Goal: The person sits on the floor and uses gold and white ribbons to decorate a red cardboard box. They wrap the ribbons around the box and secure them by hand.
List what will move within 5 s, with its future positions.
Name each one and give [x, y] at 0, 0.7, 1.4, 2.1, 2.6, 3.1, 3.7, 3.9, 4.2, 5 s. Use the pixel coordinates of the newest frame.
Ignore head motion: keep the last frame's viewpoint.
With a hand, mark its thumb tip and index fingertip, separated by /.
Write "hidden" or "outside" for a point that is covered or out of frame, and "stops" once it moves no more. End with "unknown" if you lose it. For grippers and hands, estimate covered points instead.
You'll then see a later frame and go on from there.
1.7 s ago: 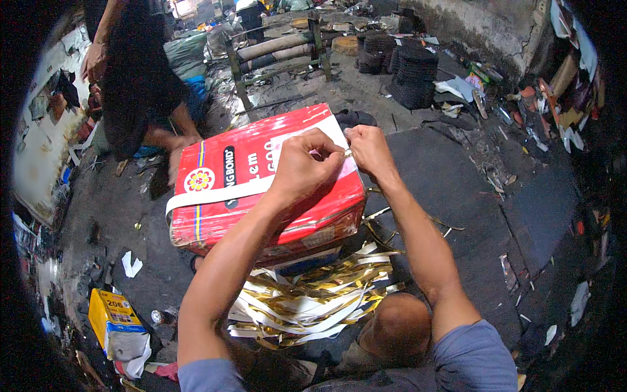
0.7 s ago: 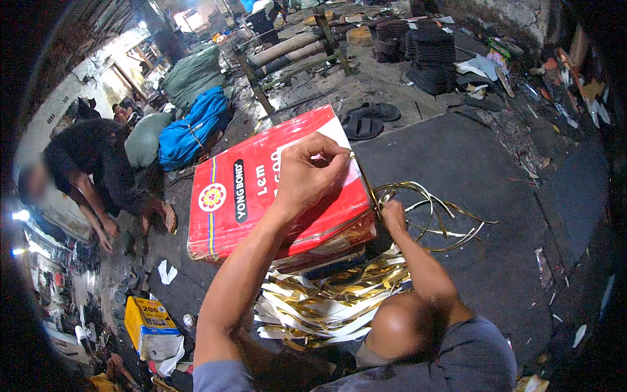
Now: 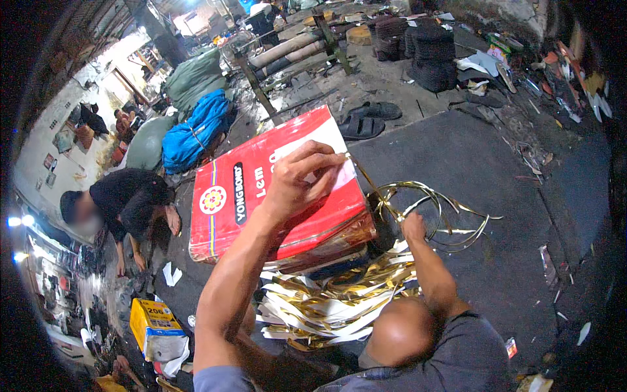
gold and white ribbon strip: hidden hidden [333, 290] [215, 221] [244, 204] [241, 193] [246, 192] stops
left hand: [336, 164]/[341, 161] [341, 182]/[343, 145] [325, 320]/[329, 306] [251, 181]/[242, 151] [333, 164]/[332, 158] [332, 164]/[330, 158] [331, 158]/[330, 154] [338, 158]/[338, 154] [339, 154]/[340, 155] [344, 149]/[344, 150]
right hand: [406, 218]/[409, 219] [421, 233]/[427, 227] [337, 313]/[339, 301] [320, 171]/[320, 154] [346, 165]/[347, 151] [349, 159]/[345, 148] [347, 145]/[350, 141] [350, 138]/[360, 148] [359, 136]/[364, 155] [370, 127]/[368, 153]

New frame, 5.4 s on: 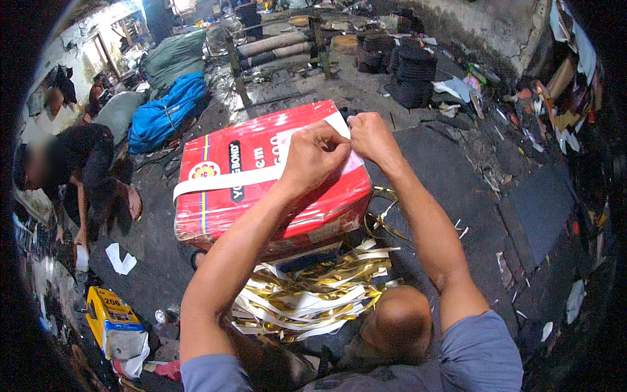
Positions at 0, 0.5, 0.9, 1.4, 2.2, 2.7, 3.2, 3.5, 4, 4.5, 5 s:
gold and white ribbon strip: [243, 177] [253, 177] [342, 151] [349, 184] [370, 195] [403, 214] hidden hidden hidden hidden hidden
gold and white ribbon strip: hidden hidden hidden hidden hidden hidden [319, 291] [313, 279] [298, 288] [303, 310] [324, 277]
left hand: [344, 144]/[341, 146] [342, 144]/[340, 145] [341, 145]/[339, 148] [340, 148]/[340, 147] [337, 156]/[339, 148] [353, 158]/[351, 128] [318, 305]/[318, 273] [315, 301]/[297, 258] [272, 305]/[265, 285] [292, 289]/[286, 284] [300, 329]/[281, 273]
right hand: [345, 118]/[354, 128] [350, 179]/[346, 184] [348, 205]/[347, 209] [356, 228]/[362, 230] [389, 226]/[392, 226] [401, 241]/[409, 237] [313, 292]/[305, 282] [316, 294]/[311, 275] [337, 302]/[317, 271] [301, 298]/[297, 282] [311, 282]/[318, 270]

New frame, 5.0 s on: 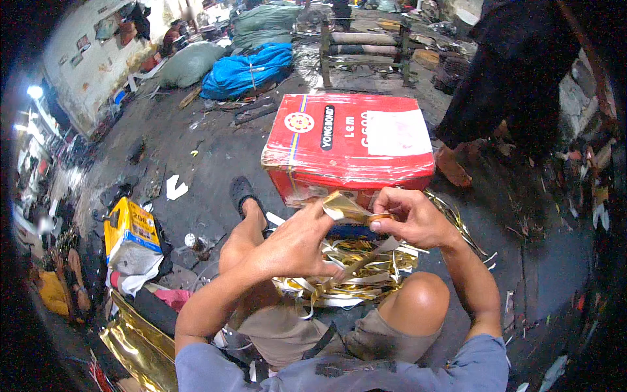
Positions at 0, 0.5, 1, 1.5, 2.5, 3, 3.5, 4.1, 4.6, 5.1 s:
gold and white ribbon strip: [377, 230] [353, 180] [345, 138] [321, 138] [327, 124] [329, 124] [347, 128] [344, 132] [349, 137] [355, 139]
left hand: [337, 275]/[339, 220] [293, 148]/[311, 166] [213, 108]/[216, 111] [404, 138]/[402, 125] [404, 141]/[401, 138] [403, 135]/[402, 134] [415, 137]/[413, 137] stops
right hand: [370, 227]/[376, 221] [369, 204]/[376, 173] [383, 148]/[387, 155] [408, 137]/[412, 131] [418, 142]/[419, 136] [414, 133]/[417, 134] [425, 135]/[428, 144] [417, 121]/[420, 131] [410, 143]/[407, 150] [403, 178]/[400, 185]

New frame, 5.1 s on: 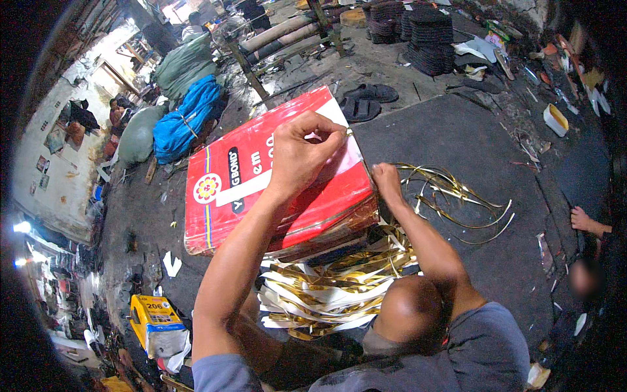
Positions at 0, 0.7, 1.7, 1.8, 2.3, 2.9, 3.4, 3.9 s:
gold and white ribbon strip: [265, 182] [369, 172] [415, 176] [427, 182] hidden hidden hidden hidden
gold and white ribbon strip: hidden hidden hidden hidden [383, 243] [237, 178] [232, 187] [229, 188]
left hand: [337, 136]/[337, 137] [330, 143]/[336, 141] [348, 162]/[349, 123] [354, 164]/[351, 121] [370, 259]/[402, 198] [172, 203]/[171, 205] [331, 143]/[323, 126] [331, 147]/[329, 142]
right hand: [371, 167]/[373, 175] [395, 207]/[398, 208] [464, 180]/[474, 184] [461, 183]/[477, 184] [373, 253]/[370, 234] [322, 149]/[332, 152] [331, 145]/[330, 126] [341, 151]/[346, 138]

